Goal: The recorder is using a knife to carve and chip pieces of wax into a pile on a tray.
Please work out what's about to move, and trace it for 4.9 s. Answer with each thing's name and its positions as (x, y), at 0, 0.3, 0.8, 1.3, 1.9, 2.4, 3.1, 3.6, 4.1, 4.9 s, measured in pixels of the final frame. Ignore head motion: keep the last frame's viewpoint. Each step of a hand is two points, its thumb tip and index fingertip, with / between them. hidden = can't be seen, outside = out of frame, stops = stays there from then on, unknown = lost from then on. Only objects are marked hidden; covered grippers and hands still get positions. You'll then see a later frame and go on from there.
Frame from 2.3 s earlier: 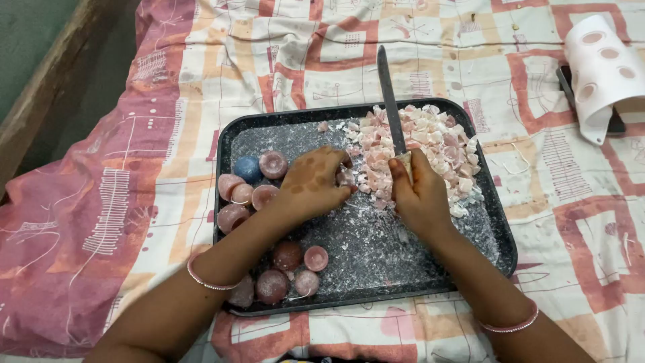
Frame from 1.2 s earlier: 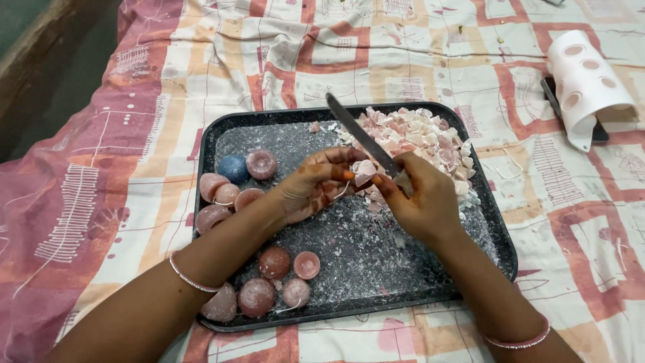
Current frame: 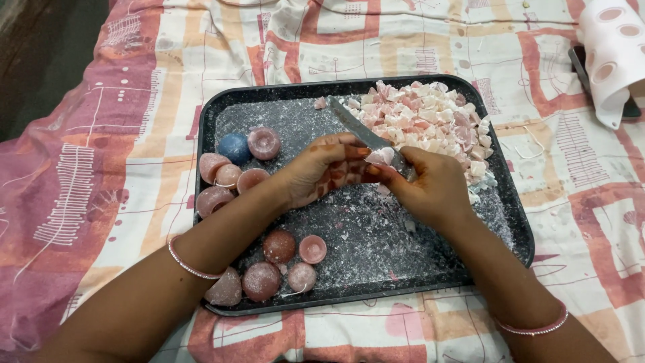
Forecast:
knife with pale handle: (382, 146) (379, 142) (375, 145) (379, 144) (378, 152) (388, 145) (403, 125) (403, 126) (394, 140) (394, 140)
pale pink wax candle piece: (379, 157) (380, 154) (376, 156) (381, 156) (382, 165) (387, 156) (367, 151) (369, 151) (370, 145) (372, 142)
left hand: (361, 149)/(371, 150) (363, 154)/(377, 147) (360, 163)/(373, 148) (364, 164)/(372, 151) (368, 171)/(380, 151) (367, 162)/(376, 147) (355, 146)/(371, 139) (362, 156)/(373, 142) (362, 145)/(375, 135) (360, 142)/(370, 139)
right hand: (373, 172)/(394, 173) (372, 167)/(395, 172) (375, 161)/(403, 176) (380, 162)/(398, 178) (381, 169)/(385, 172) (388, 157)/(408, 172) (409, 134)/(415, 162) (401, 132)/(417, 166) (372, 162)/(408, 170) (372, 160)/(408, 167)

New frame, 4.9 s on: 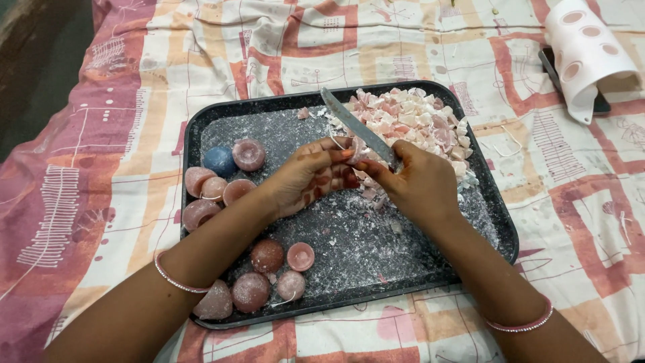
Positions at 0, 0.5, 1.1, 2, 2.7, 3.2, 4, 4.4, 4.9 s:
knife with pale handle: (379, 147) (376, 151) (372, 151) (367, 164) (357, 162) (357, 162) (355, 160) (363, 151) (363, 153)
pale pink wax candle piece: (358, 150) (357, 159) (358, 158) (357, 175) (357, 175) (358, 176) (358, 176) (361, 166) (354, 164)
left hand: (346, 151)/(357, 147) (350, 159)/(353, 146) (347, 156)/(352, 165) (347, 162)/(352, 175) (349, 164)/(356, 178) (350, 163)/(351, 175) (353, 164)/(353, 177) (344, 154)/(351, 161) (354, 163)/(358, 155)
right hand: (359, 167)/(395, 172) (354, 178)/(393, 158) (352, 179)/(389, 164) (343, 188)/(389, 182) (349, 184)/(378, 178) (343, 187)/(386, 184) (349, 183)/(382, 177) (352, 177)/(390, 176) (357, 170)/(383, 163)

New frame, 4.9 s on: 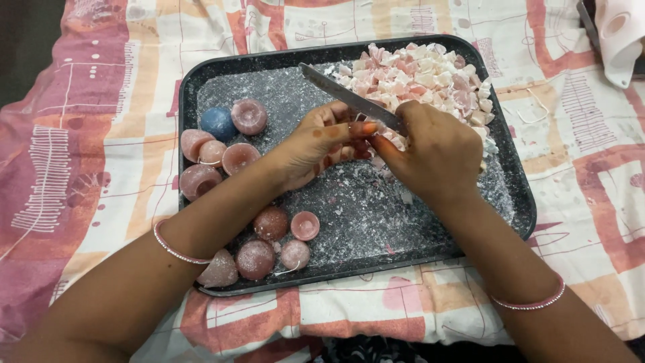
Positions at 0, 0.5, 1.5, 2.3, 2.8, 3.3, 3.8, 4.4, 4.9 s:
knife with pale handle: (380, 114) (404, 91) (399, 104) (433, 86) (392, 120) (380, 125) (376, 114) stops
pale pink wax candle piece: (369, 127) (377, 119) (377, 114) (367, 128) (368, 129) (374, 144) (373, 139) (372, 135) (372, 133)
left hand: (369, 126)/(373, 116) (371, 134)/(378, 95) (354, 107)/(370, 109) (364, 109)/(365, 122) (361, 110)/(374, 121) (369, 131)/(375, 138) (371, 123)/(373, 131) (365, 118)/(370, 125) (364, 118)/(371, 122)
right hand: (371, 134)/(402, 126) (395, 116)/(399, 104) (372, 134)/(408, 106) (453, 87)/(422, 112) (365, 154)/(408, 138) (356, 155)/(396, 144) (357, 152)/(391, 139) (361, 142)/(392, 141) (361, 144)/(391, 142)

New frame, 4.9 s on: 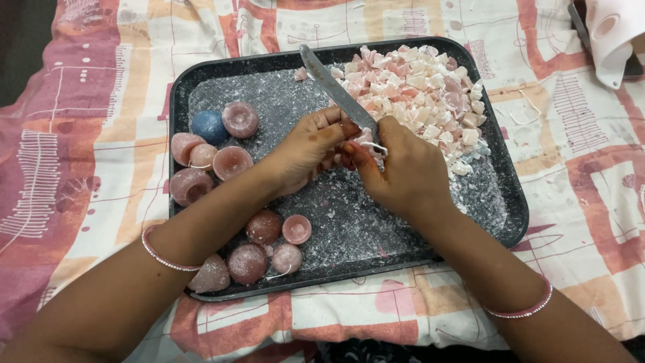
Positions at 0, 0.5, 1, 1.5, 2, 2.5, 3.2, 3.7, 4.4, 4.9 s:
knife with pale handle: (363, 119) (359, 123) (357, 126) (358, 126) (359, 125) (362, 135) (369, 120) (364, 141) (383, 116) (388, 116)
pale pink wax candle piece: (362, 138) (359, 145) (359, 148) (359, 143) (358, 142) (359, 151) (354, 130) (348, 136) (359, 120) (369, 125)
left hand: (354, 124)/(361, 127) (350, 127)/(358, 134) (352, 133)/(353, 145) (352, 129)/(358, 135) (354, 126)/(362, 134) (355, 130)/(353, 151) (344, 112)/(357, 130) (348, 111)/(373, 117) (351, 120)/(355, 115) (352, 122)/(365, 113)
right hand: (351, 149)/(380, 147) (341, 157)/(377, 149) (349, 157)/(377, 152) (350, 154)/(378, 152) (347, 153)/(376, 156) (340, 171)/(379, 161) (364, 136)/(373, 143) (392, 134)/(395, 171) (370, 133)/(388, 146) (360, 138)/(388, 143)

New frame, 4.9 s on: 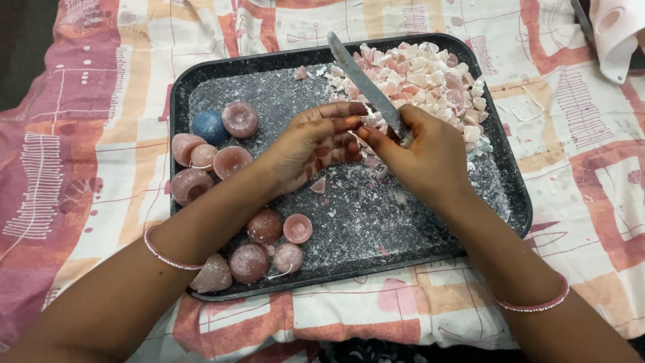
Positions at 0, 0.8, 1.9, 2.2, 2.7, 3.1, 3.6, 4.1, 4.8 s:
knife with pale handle: (389, 112) (384, 107) (413, 93) (410, 93) (405, 96) (398, 102) (389, 114) (388, 120) (387, 127)
pale pink wax candle piece: (370, 122) (365, 137) (377, 145) (374, 145) (369, 147) (366, 151) (373, 163) (376, 167) (376, 172)
left hand: (352, 119)/(366, 109) (361, 142)/(367, 118) (367, 149)/(376, 134) (360, 151)/(373, 132) (364, 156)/(377, 138) (355, 158)/(369, 144) (360, 169)/(375, 160) (363, 173)/(372, 173) (368, 176)/(373, 176)
right hand: (361, 135)/(390, 139) (377, 132)/(377, 133) (406, 116)/(399, 118) (400, 119)/(395, 121) (392, 121)/(388, 123) (389, 124)/(385, 124) (386, 136)/(380, 137) (387, 141)/(381, 147) (387, 152)/(385, 157)

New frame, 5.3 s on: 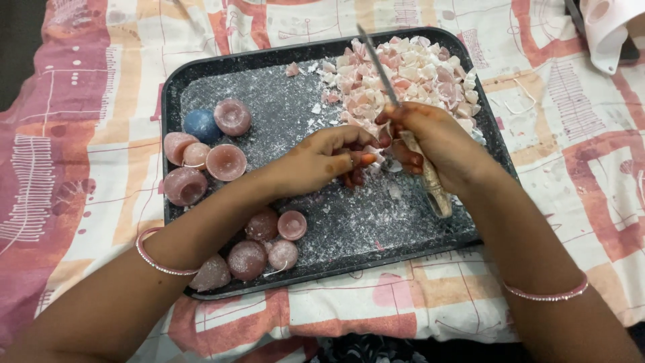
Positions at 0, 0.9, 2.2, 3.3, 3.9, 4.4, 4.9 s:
knife with pale handle: (397, 107) (391, 125) (380, 132) (368, 138) (364, 139) (391, 124) (392, 120)
pale pink wax candle piece: (373, 154) (362, 130) (359, 137) (367, 149) (361, 146) (364, 130) (368, 132)
left hand: (368, 161)/(376, 156) (350, 127)/(370, 126) (357, 136)/(367, 145) (366, 153)/(371, 151) (362, 147)/(363, 149) (353, 135)/(363, 119) (354, 132)/(365, 125)
right hand: (391, 112)/(380, 128) (366, 146)/(410, 144) (359, 147)/(397, 149) (369, 159)/(386, 153) (360, 150)/(389, 155) (368, 135)/(405, 145) (381, 133)/(401, 133)

